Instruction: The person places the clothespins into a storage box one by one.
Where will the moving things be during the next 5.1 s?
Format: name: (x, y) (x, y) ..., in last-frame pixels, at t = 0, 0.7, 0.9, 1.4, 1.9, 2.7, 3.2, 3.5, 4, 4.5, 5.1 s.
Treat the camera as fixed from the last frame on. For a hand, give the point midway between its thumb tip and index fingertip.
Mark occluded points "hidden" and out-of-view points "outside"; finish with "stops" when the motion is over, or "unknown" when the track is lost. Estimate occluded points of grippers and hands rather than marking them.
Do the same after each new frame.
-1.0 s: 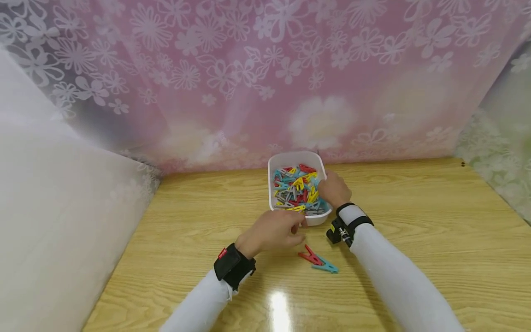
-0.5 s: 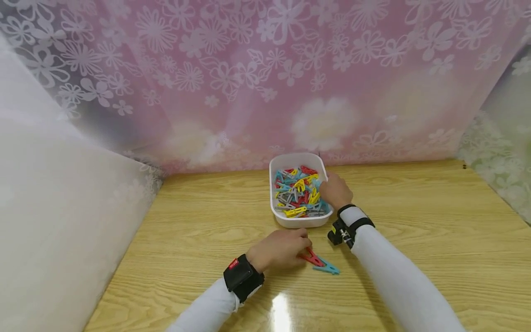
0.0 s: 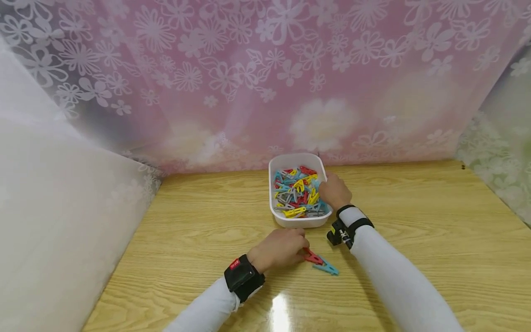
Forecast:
red clothespin: (313, 258) (310, 240) (308, 228) (299, 186) (293, 187) (283, 189) (283, 189) (283, 189) (283, 189) hidden hidden
light blue clothespin: (327, 267) (327, 267) (327, 267) (327, 267) (327, 267) (327, 267) (327, 267) (326, 267) (321, 248) (305, 192) (297, 174)
left hand: (308, 256) (305, 242) (304, 231) (298, 191) (296, 175) (320, 250) (321, 264) (319, 263) (315, 247) (301, 197) (297, 177)

